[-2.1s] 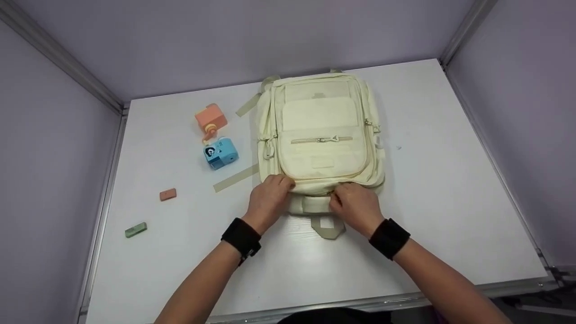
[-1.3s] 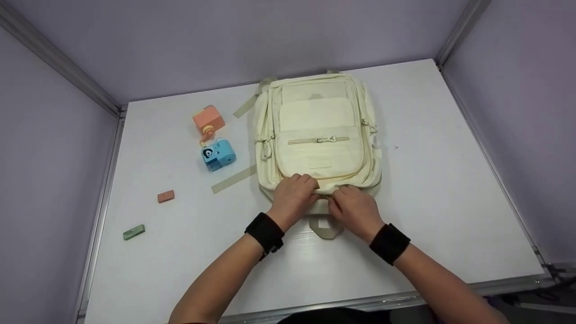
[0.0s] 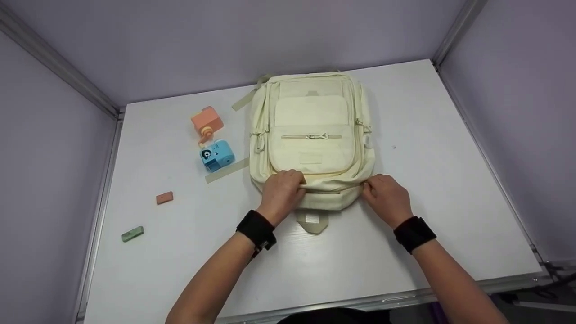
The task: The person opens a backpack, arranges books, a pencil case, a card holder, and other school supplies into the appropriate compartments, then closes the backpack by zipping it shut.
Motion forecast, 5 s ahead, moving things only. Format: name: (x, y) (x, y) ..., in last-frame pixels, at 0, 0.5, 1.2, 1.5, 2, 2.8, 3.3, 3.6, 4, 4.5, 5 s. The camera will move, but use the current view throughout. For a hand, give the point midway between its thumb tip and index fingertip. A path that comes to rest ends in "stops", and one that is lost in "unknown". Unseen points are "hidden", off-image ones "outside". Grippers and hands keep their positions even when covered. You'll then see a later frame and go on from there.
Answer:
left hand: (303, 184) (336, 182) (352, 177) (349, 177) (347, 179) (349, 178) (350, 177) (351, 177) (355, 183) (342, 154) (342, 146)
right hand: (367, 186) (366, 185) (368, 182) (376, 174) (376, 161) (378, 146) (376, 141) (377, 139) (378, 131) (360, 121) (362, 123)

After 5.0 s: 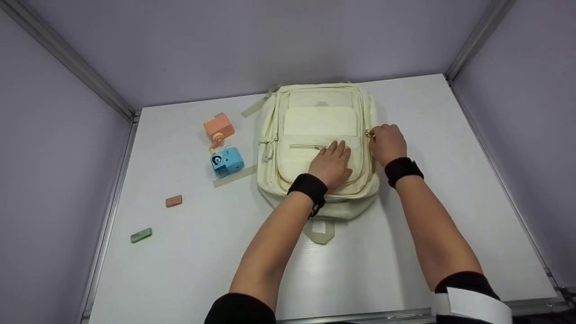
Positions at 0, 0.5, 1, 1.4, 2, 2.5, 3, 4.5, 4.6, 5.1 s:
right hand: (371, 136) (371, 132) (367, 135) (371, 140) (373, 152) (375, 167) (373, 164) (373, 181) (372, 183) (368, 191)

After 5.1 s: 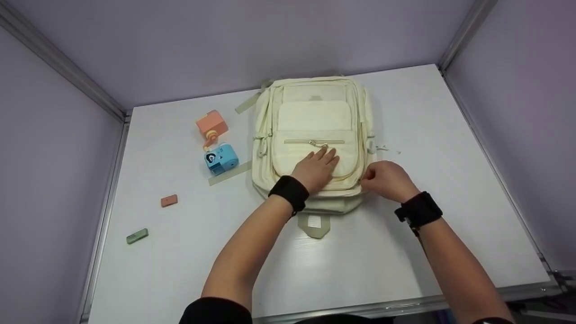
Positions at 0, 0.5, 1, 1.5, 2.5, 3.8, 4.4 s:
right hand: (364, 184) (359, 186) (358, 186) (345, 189) (323, 188) (319, 188) (325, 187)

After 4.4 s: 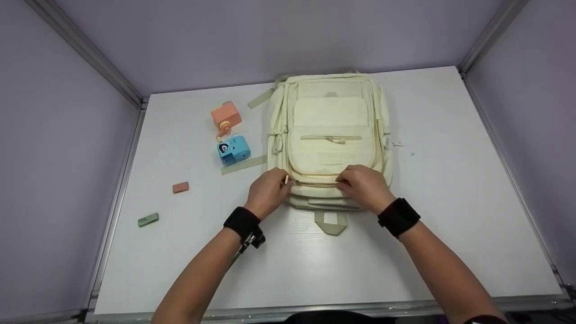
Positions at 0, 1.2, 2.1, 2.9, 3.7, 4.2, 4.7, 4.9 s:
left hand: (293, 182) (291, 185) (281, 168) (278, 150) (277, 134) (276, 137) (299, 154) (317, 169)
right hand: (336, 184) (309, 183) (311, 182) (312, 179) stops

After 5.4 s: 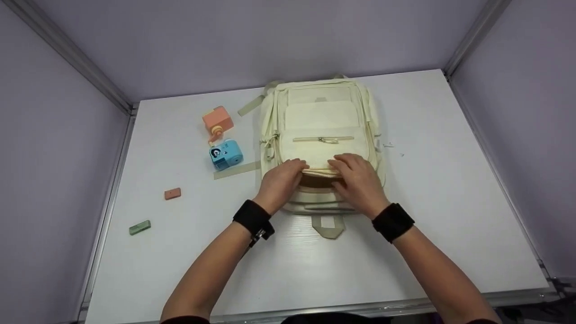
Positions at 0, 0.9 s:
left hand: (305, 168) (294, 144)
right hand: (333, 170) (362, 153)

